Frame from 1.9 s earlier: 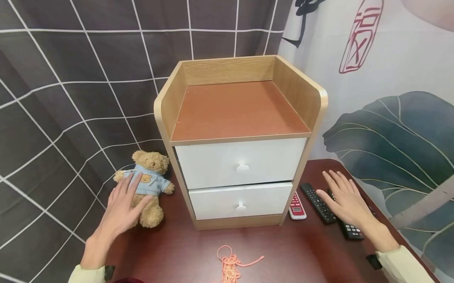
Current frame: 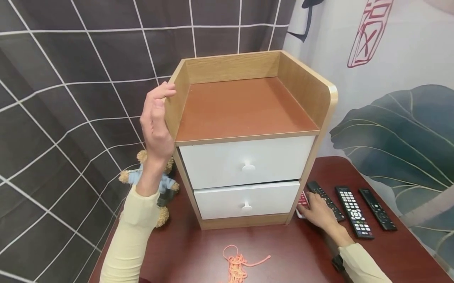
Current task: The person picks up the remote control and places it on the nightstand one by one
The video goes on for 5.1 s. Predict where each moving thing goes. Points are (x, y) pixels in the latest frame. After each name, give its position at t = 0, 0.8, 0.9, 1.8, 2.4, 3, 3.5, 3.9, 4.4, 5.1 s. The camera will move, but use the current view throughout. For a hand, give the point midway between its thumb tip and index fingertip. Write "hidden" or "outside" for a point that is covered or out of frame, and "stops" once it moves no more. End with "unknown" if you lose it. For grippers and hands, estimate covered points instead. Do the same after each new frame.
white and red remote control: (302, 201) (302, 200) (302, 199) (318, 217) (308, 248) (267, 256) (239, 244) (206, 201) (205, 100) (198, 121)
right hand: (307, 201) (304, 201) (304, 201) (322, 219) (308, 252) (268, 263) (244, 252) (214, 209) (208, 105) (196, 116)

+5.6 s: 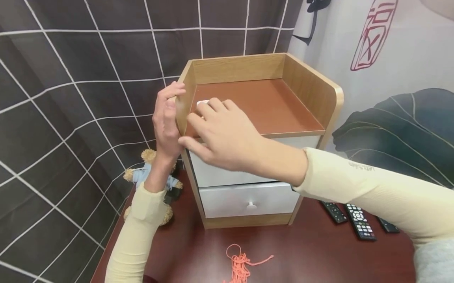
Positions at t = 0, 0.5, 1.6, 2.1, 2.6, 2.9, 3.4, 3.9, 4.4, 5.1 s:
black remote with small buttons: (333, 211) (333, 211) (333, 211) (333, 211) (333, 211) (333, 211) (333, 211) (333, 211) (319, 193) (323, 204)
right hand: (190, 136) (181, 228) (227, 272) (247, 270) (267, 268) (283, 260) (315, 227) (326, 198) (328, 200) (328, 207)

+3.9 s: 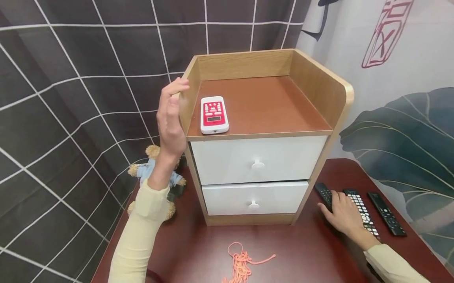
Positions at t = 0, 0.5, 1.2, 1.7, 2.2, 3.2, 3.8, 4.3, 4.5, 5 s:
black remote with small buttons: (326, 197) (325, 197) (329, 208) (326, 233) (311, 247) (259, 259) (241, 231) (238, 162) (239, 125) (250, 112)
right hand: (331, 200) (333, 201) (334, 208) (329, 233) (312, 246) (263, 258) (248, 227) (245, 156) (245, 123) (249, 106)

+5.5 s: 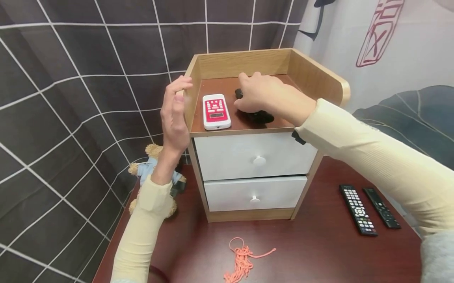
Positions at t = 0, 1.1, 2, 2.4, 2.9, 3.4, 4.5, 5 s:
right hand: (243, 94) (238, 109) (212, 235) (225, 257) (237, 266) (255, 256) (315, 223) (339, 194)

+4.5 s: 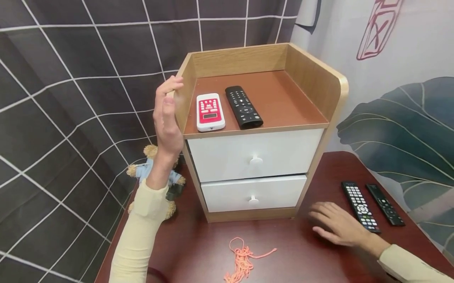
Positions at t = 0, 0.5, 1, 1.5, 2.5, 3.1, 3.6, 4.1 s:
large black remote with white buttons: (360, 207) (360, 207) (350, 194) (352, 193) (333, 225) (300, 242) (267, 245) (253, 247)
right hand: (315, 223) (340, 192) (356, 191) (358, 196) (327, 225) (295, 243) (261, 248) (245, 250)

